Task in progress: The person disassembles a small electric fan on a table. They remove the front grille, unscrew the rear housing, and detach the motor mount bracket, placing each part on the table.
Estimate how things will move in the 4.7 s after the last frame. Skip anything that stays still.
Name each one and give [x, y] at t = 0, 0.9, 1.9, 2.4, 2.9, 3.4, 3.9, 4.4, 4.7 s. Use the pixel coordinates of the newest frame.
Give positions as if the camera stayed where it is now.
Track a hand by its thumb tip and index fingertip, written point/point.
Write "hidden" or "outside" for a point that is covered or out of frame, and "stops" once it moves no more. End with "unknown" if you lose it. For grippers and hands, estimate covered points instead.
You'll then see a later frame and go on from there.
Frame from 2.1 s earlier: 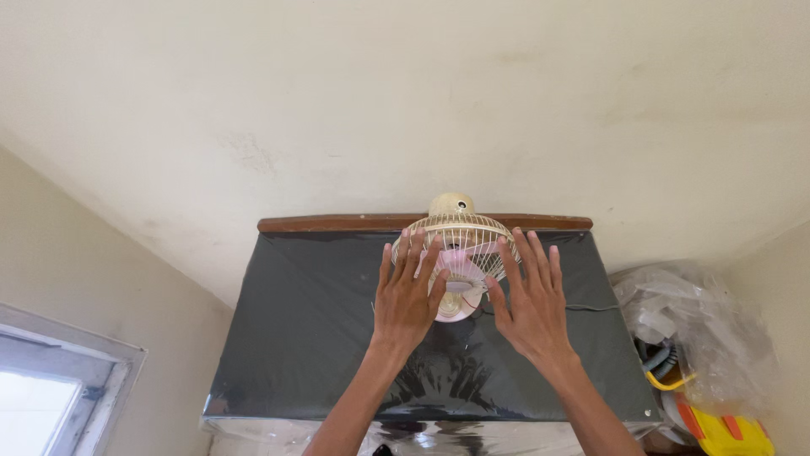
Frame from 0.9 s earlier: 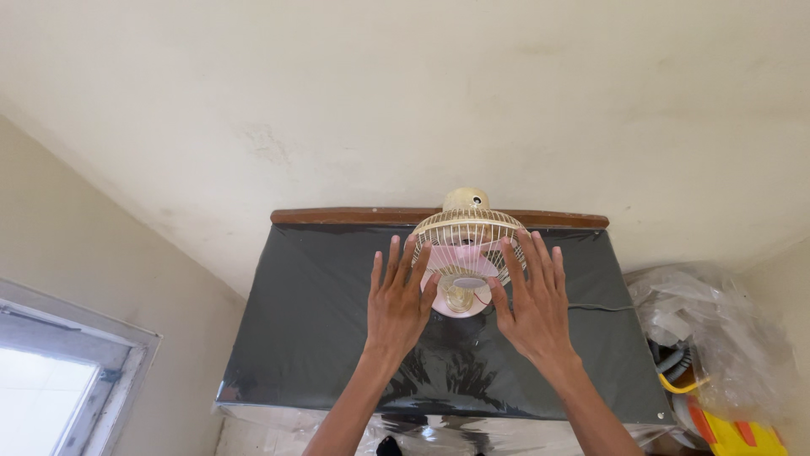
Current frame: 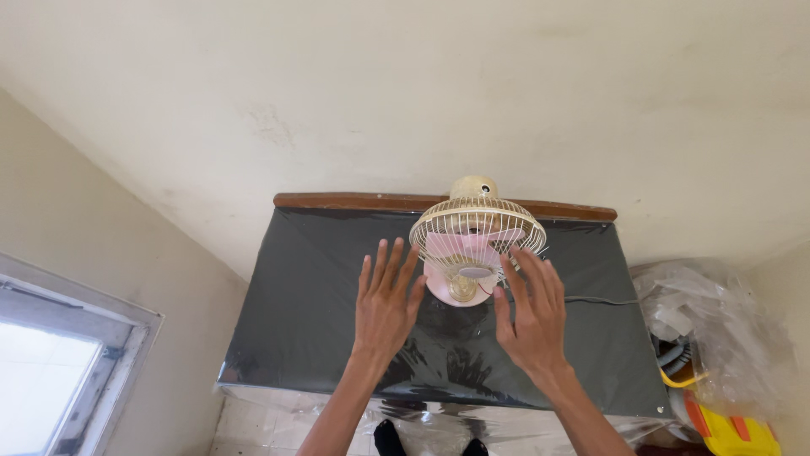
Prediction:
small cream and pink electric fan: [472, 233] [472, 233] [469, 244] [437, 249] [444, 252] [475, 252] [490, 253] stops
cream wire front grille: [477, 243] [477, 243] [474, 255] [442, 251] [452, 259] [482, 262] [496, 263] [494, 270] [494, 270]
left hand: [423, 280]/[414, 249] [356, 338]/[352, 321] [445, 274]/[411, 218] [411, 270]/[375, 218] [422, 280]/[388, 229] [447, 282]/[422, 231] [463, 282]/[440, 228] [400, 298]/[391, 271] [357, 332]/[360, 311]
right hand: [500, 291]/[506, 259] [402, 334]/[399, 317] [523, 270]/[540, 238] [491, 263]/[508, 233] [500, 271]/[514, 239] [531, 279]/[548, 250] [548, 281]/[565, 252] [509, 327]/[511, 320] [417, 341]/[414, 333]

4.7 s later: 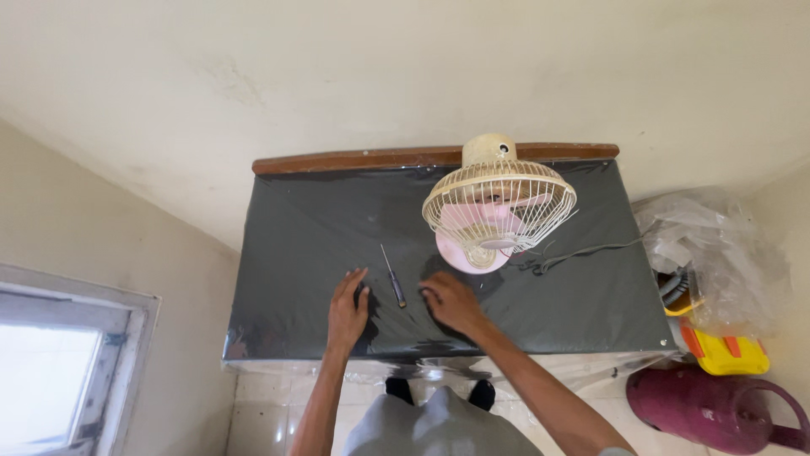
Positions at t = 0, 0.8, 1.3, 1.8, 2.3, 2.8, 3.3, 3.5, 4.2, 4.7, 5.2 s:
cream wire front grille: [500, 214] [500, 214] [504, 203] stops
blue-handled screwdriver: [394, 280] [483, 289] [605, 189] [598, 174] [608, 169] [616, 210] [609, 208] [610, 202] [610, 194] [621, 198] [623, 186]
left hand: [364, 290]/[364, 269] [385, 217]/[383, 199] [455, 178]/[461, 162] [449, 163]/[458, 158] [447, 164]/[455, 157] [453, 167]/[451, 143] [473, 156]/[473, 143] stops
right hand: [426, 293]/[422, 285] [484, 311]/[482, 289] [573, 192]/[566, 179] [578, 171]/[570, 189] [578, 172]/[574, 163] [567, 194]/[576, 174] [565, 192]/[571, 170] [566, 194]/[571, 172] [568, 192]/[572, 174] [569, 200]/[573, 176] [581, 188]/[580, 172]

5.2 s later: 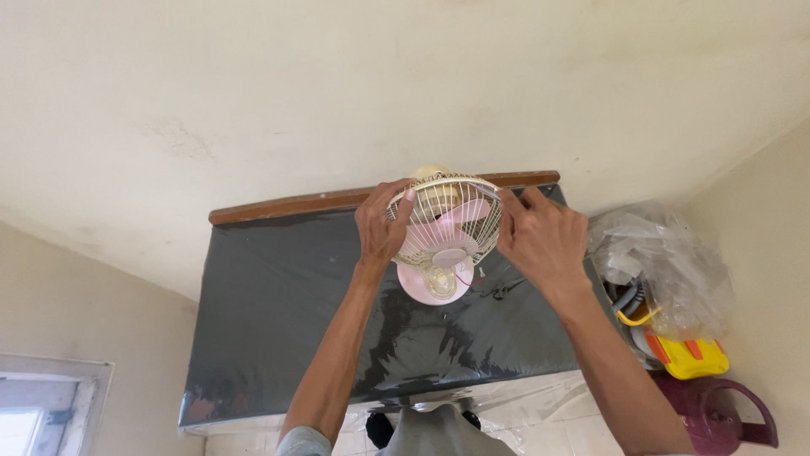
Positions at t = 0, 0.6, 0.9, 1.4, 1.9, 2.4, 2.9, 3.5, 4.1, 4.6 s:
blue-handled screwdriver: [500, 200] [499, 195] [493, 185] [507, 201] [505, 215] [511, 203] [514, 211] [503, 220] [504, 208] [499, 216]
left hand: [411, 192]/[410, 181] [411, 190]/[409, 181] [414, 190]/[410, 180] [413, 191]/[410, 176] [415, 195]/[413, 180] [416, 196]/[416, 179] [430, 195]/[421, 185] [420, 197]/[415, 187] stops
right hand: [508, 206]/[505, 193] [510, 212]/[504, 190] [502, 188]/[494, 177] [513, 208]/[508, 191] [502, 227]/[504, 197] [510, 217]/[509, 196] [500, 210]/[490, 183] [501, 222]/[479, 185] [499, 205]/[481, 198] [487, 228]/[480, 183]

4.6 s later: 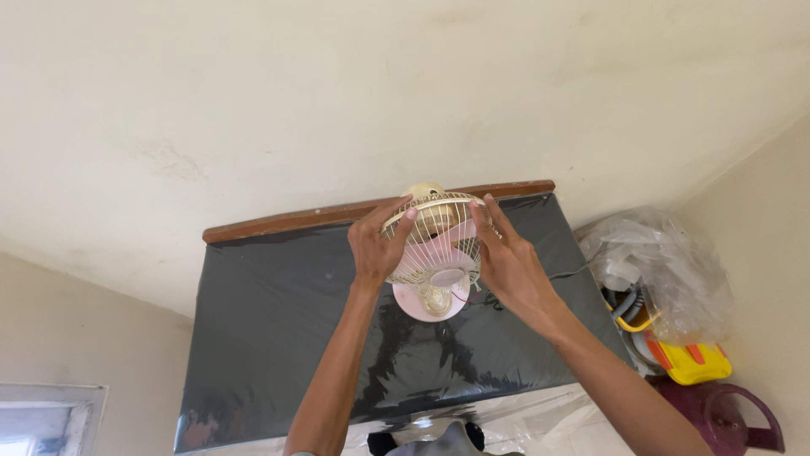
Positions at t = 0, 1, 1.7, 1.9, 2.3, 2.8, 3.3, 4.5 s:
blue-handled screwdriver: [494, 232] [528, 198] [498, 141] [497, 140] [502, 219] [499, 224] hidden [516, 254]
left hand: [414, 212]/[407, 199] [413, 212]/[405, 200] [412, 212]/[404, 199] [413, 212]/[404, 199] [413, 214]/[406, 199] [414, 216]/[408, 203] [412, 213]/[405, 201] [448, 207]/[430, 197]
right hand: [482, 244]/[473, 199] [488, 212]/[467, 196] [471, 204]/[472, 200] [471, 203]/[473, 199] [489, 219]/[471, 202] [492, 239]/[477, 203] [469, 242]/[476, 204] [505, 240]/[504, 211]

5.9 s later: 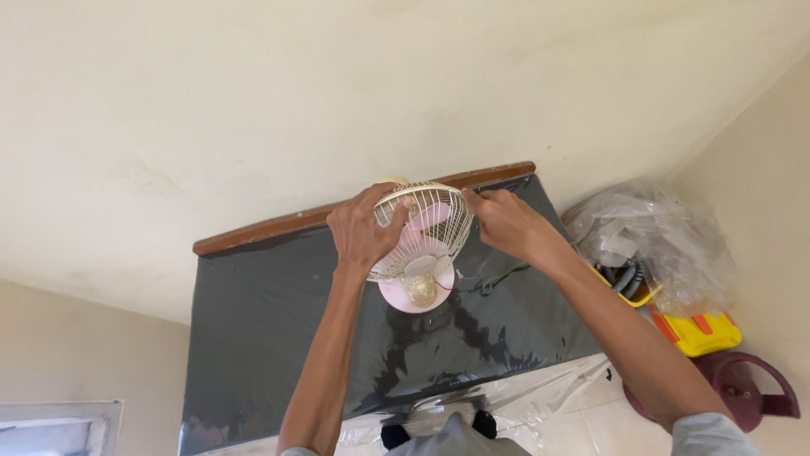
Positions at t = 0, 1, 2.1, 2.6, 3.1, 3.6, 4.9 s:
small cream and pink electric fan: [410, 231] [410, 230] [385, 229] [380, 230] [379, 228] [380, 223] [397, 221]
cream wire front grille: [418, 233] [416, 235] [399, 230] [396, 231] [395, 233] [398, 229] [408, 233]
blue-handled screwdriver: hidden [487, 198] [453, 205] [449, 221] [436, 167] [404, 142] [505, 229]
left hand: [408, 198]/[394, 187] [405, 199]/[391, 186] [348, 217]/[353, 197] [348, 218]/[349, 200] [347, 217]/[348, 200] [348, 220]/[337, 196] [350, 223]/[338, 202]
right hand: [487, 217]/[466, 187] [490, 197]/[463, 194] [404, 207]/[383, 186] [409, 221]/[385, 187] [400, 195]/[393, 188] [390, 198]/[373, 187] [490, 229]/[483, 219]

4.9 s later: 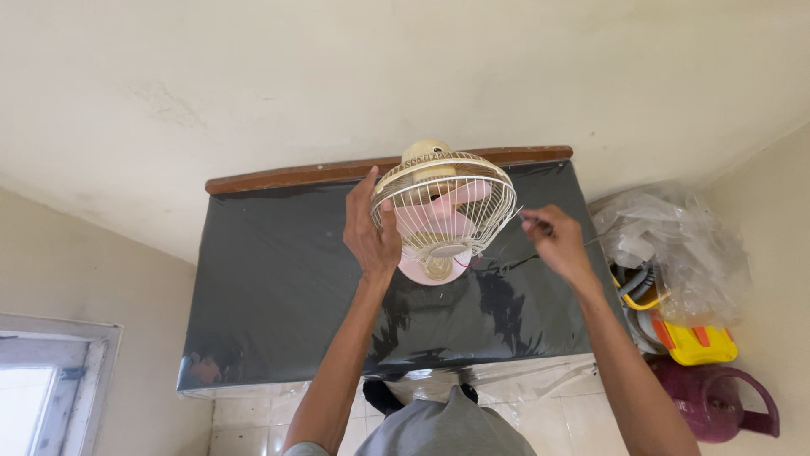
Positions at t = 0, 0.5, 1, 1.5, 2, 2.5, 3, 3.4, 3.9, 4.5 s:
cream wire front grille: [445, 217] [447, 215] [447, 216] [447, 215] [448, 212] [452, 216] [448, 219] [450, 217] [456, 227] [460, 236]
blue-handled screwdriver: [542, 227] [519, 252] [509, 274] [511, 276] [508, 278] [504, 279] [503, 244] [511, 257] [500, 294] [505, 288]
left hand: [386, 196]/[375, 170] [385, 193]/[373, 167] [387, 194]/[375, 164] [385, 193]/[376, 166] [384, 192]/[377, 165] [387, 196]/[382, 164] [382, 199]/[378, 167] [385, 202]/[379, 168] [391, 213]/[376, 177] [387, 222]/[364, 194]
right hand: [526, 224]/[521, 212] [497, 246]/[494, 237] [492, 249]/[485, 246] [491, 249]/[484, 244] [489, 251]/[482, 248] [486, 250]/[477, 243] [493, 244]/[480, 236] [496, 256]/[487, 246] [485, 292]/[472, 284] [533, 222]/[504, 212]

